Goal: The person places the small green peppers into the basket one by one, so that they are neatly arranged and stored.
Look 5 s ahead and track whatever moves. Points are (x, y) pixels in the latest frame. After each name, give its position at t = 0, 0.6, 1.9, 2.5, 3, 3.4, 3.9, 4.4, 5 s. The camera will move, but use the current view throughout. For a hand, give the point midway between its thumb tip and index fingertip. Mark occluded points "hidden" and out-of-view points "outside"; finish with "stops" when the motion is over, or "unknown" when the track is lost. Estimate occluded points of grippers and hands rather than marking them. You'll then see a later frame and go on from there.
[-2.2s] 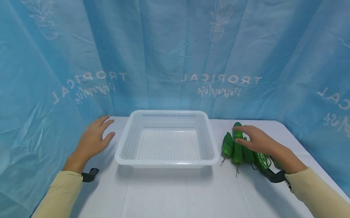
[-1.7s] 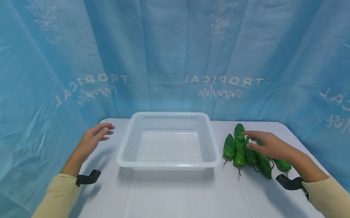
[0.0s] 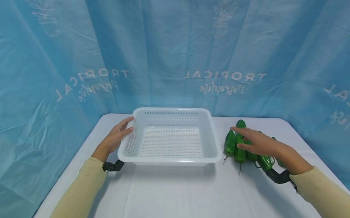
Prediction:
small green pepper: (230, 144) (230, 144) (226, 144) (224, 143) (236, 124) (233, 115) (206, 114) (182, 118) (173, 123)
right hand: (235, 139) (234, 141) (223, 142) (218, 142) (232, 125) (229, 116) (201, 114) (178, 119) (169, 125)

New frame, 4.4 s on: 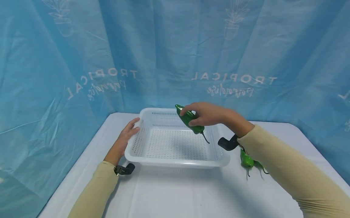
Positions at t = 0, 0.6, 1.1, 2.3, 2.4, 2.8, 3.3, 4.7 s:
small green pepper: (190, 120) (180, 125) (168, 126) (158, 133) (158, 133) (157, 133) (158, 135) (155, 138)
right hand: (186, 121) (177, 126) (164, 127) (154, 134) (154, 134) (154, 134) (154, 136) (154, 138)

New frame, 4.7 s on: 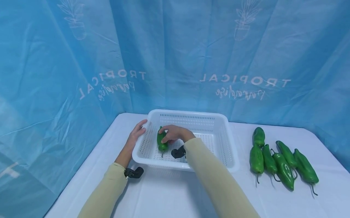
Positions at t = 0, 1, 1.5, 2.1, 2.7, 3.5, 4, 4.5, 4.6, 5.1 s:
right hand: (160, 139) (160, 140) (161, 135) (176, 127) (223, 137) (261, 143) (263, 148) (255, 154) (253, 155) (245, 159)

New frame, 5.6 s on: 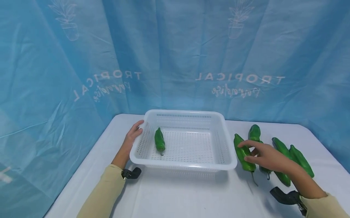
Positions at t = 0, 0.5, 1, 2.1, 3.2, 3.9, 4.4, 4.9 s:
small green pepper: (244, 153) (250, 153) (252, 157) (217, 154) (196, 148) (186, 131) (179, 125) (174, 131)
right hand: (240, 154) (249, 153) (252, 157) (216, 158) (193, 152) (182, 133) (176, 127) (172, 131)

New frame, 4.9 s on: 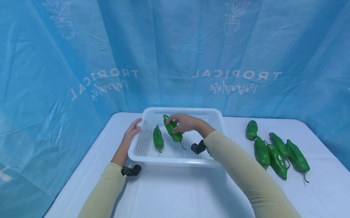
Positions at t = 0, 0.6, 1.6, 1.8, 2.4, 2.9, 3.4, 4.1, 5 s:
small green pepper: (173, 128) (170, 133) (171, 137) (169, 138) (164, 138) stops
right hand: (170, 129) (167, 134) (169, 137) (167, 137) (166, 138) (165, 138) (171, 125) (184, 124) (225, 130)

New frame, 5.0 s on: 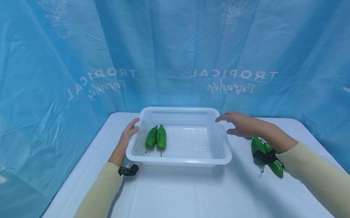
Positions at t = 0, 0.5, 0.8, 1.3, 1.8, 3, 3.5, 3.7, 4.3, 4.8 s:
small green pepper: (258, 149) (258, 149) (258, 149) (259, 152) (259, 152) (257, 153) (260, 148) (262, 144) (256, 135) (239, 127)
right hand: (222, 129) (250, 137) (256, 141) (256, 145) (257, 145) (251, 149) (256, 145) (260, 144) (254, 137) (237, 130)

